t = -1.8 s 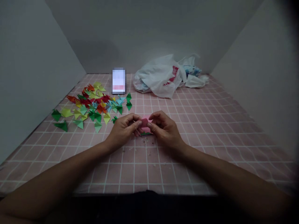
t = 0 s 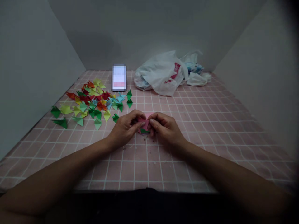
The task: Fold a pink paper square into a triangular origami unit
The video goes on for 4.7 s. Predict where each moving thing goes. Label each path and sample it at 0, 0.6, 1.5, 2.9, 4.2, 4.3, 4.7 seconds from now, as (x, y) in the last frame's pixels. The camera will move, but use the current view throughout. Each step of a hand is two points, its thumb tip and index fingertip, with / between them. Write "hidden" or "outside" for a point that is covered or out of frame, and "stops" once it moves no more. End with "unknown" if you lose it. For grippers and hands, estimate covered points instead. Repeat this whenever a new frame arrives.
left hand: (145, 122)/(145, 120) (143, 122)/(143, 120) (144, 124)/(144, 125) (145, 122)/(145, 127) (149, 124)/(144, 135) (150, 124)/(144, 133) (147, 121)/(144, 129)
right hand: (149, 120)/(148, 125) (147, 123)/(147, 124) (148, 126)/(149, 130) (151, 123)/(154, 129) (147, 121)/(152, 132) (146, 122)/(150, 131) (145, 122)/(150, 130)

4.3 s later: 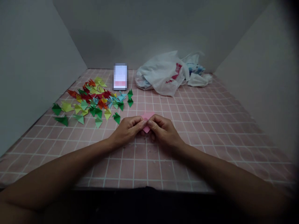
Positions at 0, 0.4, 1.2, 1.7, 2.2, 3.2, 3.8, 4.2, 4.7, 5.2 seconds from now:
folded pink origami paper: (147, 126) (146, 118) (145, 122) (148, 118) (147, 120) (144, 118) (143, 119) (145, 122) stops
left hand: (150, 122)/(145, 132) (148, 120)/(144, 127) (146, 118)/(142, 126) (149, 124)/(147, 111) (147, 125)/(148, 113) (141, 122)/(143, 112) (141, 123)/(146, 114) (146, 122)/(145, 124) (148, 121)/(145, 123) (147, 122)/(146, 121)
right hand: (147, 121)/(150, 130) (145, 121)/(151, 129) (147, 123)/(153, 130) (150, 117)/(153, 125) (150, 118)/(151, 126) (146, 125)/(146, 116) (147, 124)/(146, 120) (147, 122)/(149, 125) (144, 123)/(149, 124) (148, 119)/(151, 121)

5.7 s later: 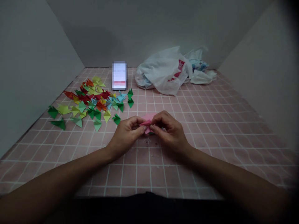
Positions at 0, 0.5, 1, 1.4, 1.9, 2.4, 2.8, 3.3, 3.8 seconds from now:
left hand: (151, 127)/(150, 126) (151, 129)/(149, 129) (149, 129)/(149, 129) (152, 126)/(147, 131) (152, 125)/(146, 129) (151, 124)/(148, 124) (148, 127)/(148, 123) (150, 126)/(148, 129) (147, 124)/(144, 132)
right hand: (151, 125)/(152, 127) (151, 127)/(151, 129) (151, 128)/(153, 131) (149, 129)/(151, 128) (151, 126)/(152, 124) (149, 126)/(151, 122) (149, 126)/(152, 126) (149, 126)/(152, 131) (148, 127)/(153, 134)

